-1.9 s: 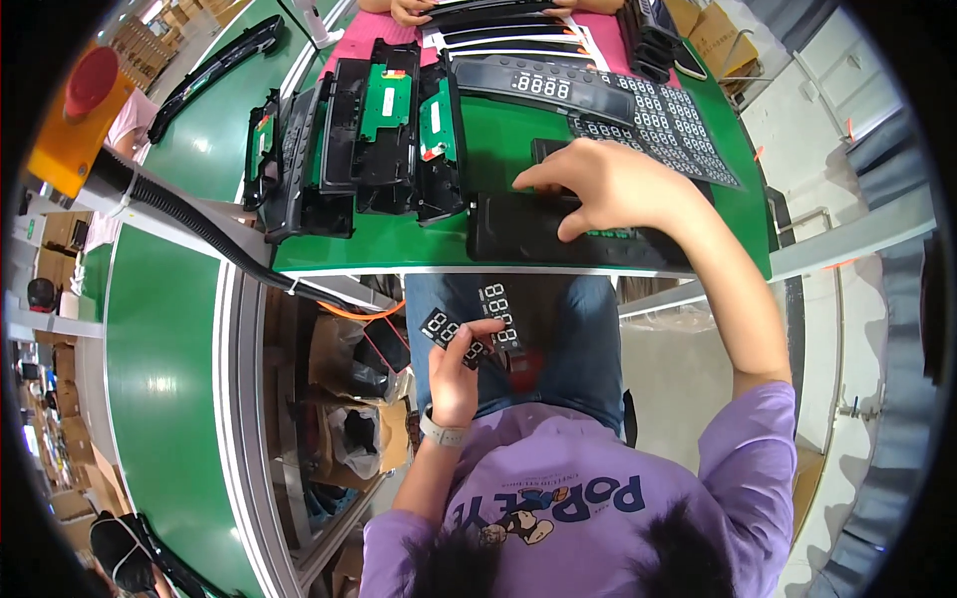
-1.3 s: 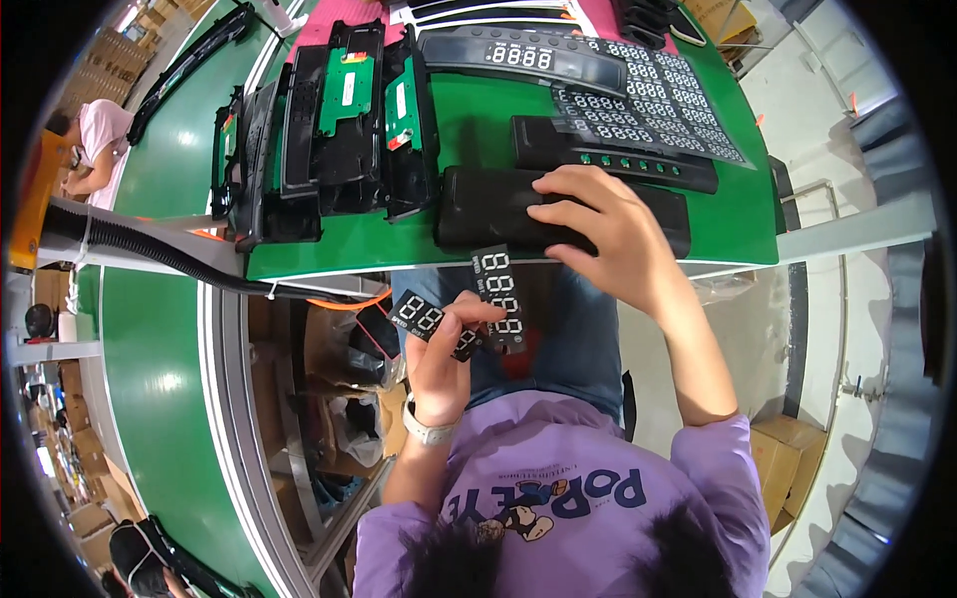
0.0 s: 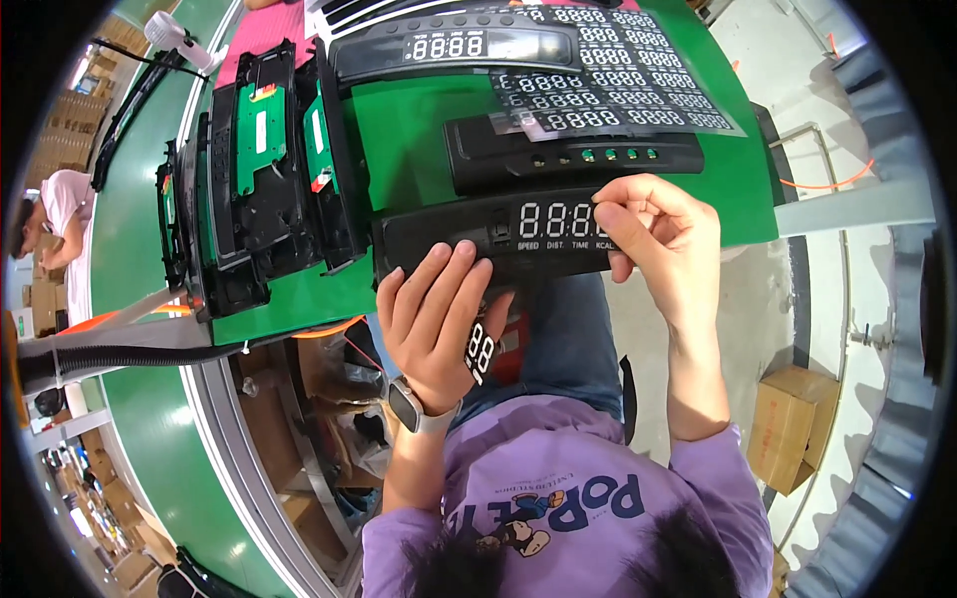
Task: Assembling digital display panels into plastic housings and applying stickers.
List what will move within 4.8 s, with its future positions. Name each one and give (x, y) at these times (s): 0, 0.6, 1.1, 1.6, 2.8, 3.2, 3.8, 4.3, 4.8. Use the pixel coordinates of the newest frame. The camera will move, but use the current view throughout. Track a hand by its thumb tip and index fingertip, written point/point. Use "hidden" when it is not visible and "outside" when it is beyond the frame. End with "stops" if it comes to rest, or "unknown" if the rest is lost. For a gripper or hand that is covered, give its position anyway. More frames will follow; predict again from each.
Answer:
black 88:88 display sticker: (567, 226) (542, 231) (538, 235) (537, 242) (520, 241) (521, 243) (520, 248) (519, 251) (525, 241)
black 88:88 display sticker: (480, 344) (477, 380) (475, 380) (486, 384) (473, 386) (477, 392) (475, 393) (471, 398) (459, 390)
left hand: (494, 290)/(484, 263) (504, 304)/(494, 288) (509, 308)/(495, 297) (502, 306)/(489, 308) (499, 310)/(481, 307) (494, 314)/(476, 320) (489, 315)/(473, 323) (491, 321)/(476, 324) (489, 314)/(471, 316)
right hand: (599, 207)/(595, 200) (571, 209)/(571, 198) (568, 210)/(570, 202) (566, 215)/(569, 206) (563, 212)/(559, 204) (548, 214)/(573, 201) (558, 221)/(570, 205) (546, 224)/(568, 210) (562, 215)/(577, 191)

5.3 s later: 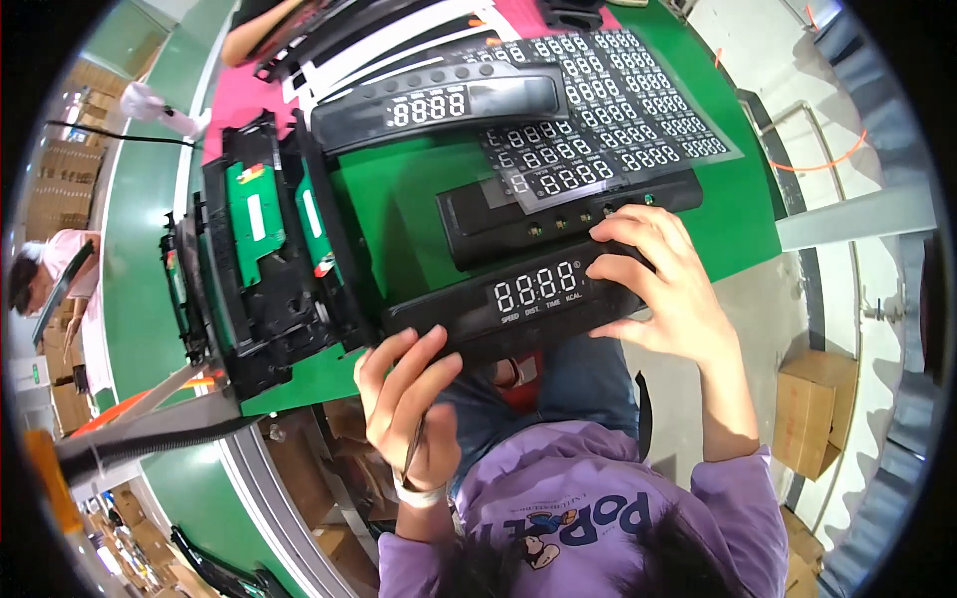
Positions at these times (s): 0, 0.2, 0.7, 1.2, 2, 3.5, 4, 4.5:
black plastic housings, stacked pair: (520, 302) (521, 302) (523, 323) (509, 331) (531, 344) (513, 309) (500, 315) (500, 313)
black 88:88 display sticker: (414, 441) (419, 407) (375, 378) (359, 389) (499, 486) (536, 286) (532, 309) (532, 309)
left hand: (456, 398)/(452, 356) (468, 377)/(451, 349) (439, 341)/(410, 329) (380, 350)/(393, 320) (527, 526)/(557, 410) (508, 362)/(487, 352) stops
right hand: (604, 325)/(602, 268) (606, 322)/(605, 273) (619, 296)/(620, 265) (588, 245)/(592, 230) (551, 451)/(544, 432) (582, 270)/(587, 261) (576, 283)/(578, 276) (577, 284)/(582, 278)

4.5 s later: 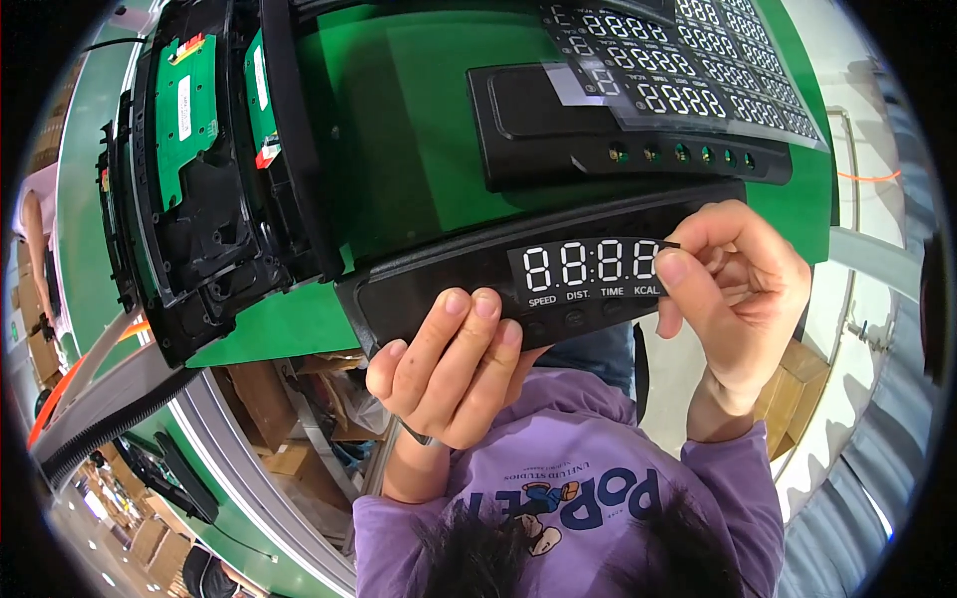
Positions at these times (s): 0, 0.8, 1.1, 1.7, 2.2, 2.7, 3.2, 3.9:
black plastic housings, stacked pair: (553, 274) (553, 271) (552, 270) (558, 268) (567, 259) (568, 269) (563, 257) (603, 285)
black 88:88 display sticker: (591, 269) (589, 268) (586, 265) (578, 267) (568, 263) (568, 268) (568, 242) hidden
left hand: (536, 328)/(514, 325) (537, 332)/(517, 322) (543, 334)/(510, 302) (525, 335)/(509, 304) (527, 338)/(497, 307) (528, 339)/(499, 306) (519, 315)/(519, 276) (528, 331)/(539, 309)
right hand: (659, 250)/(672, 246) (657, 247)/(671, 245) (654, 248)/(667, 249) (641, 249)/(653, 252) (636, 244)/(653, 249) (641, 214)/(690, 190) (676, 224)/(711, 210) (675, 296)/(688, 241)

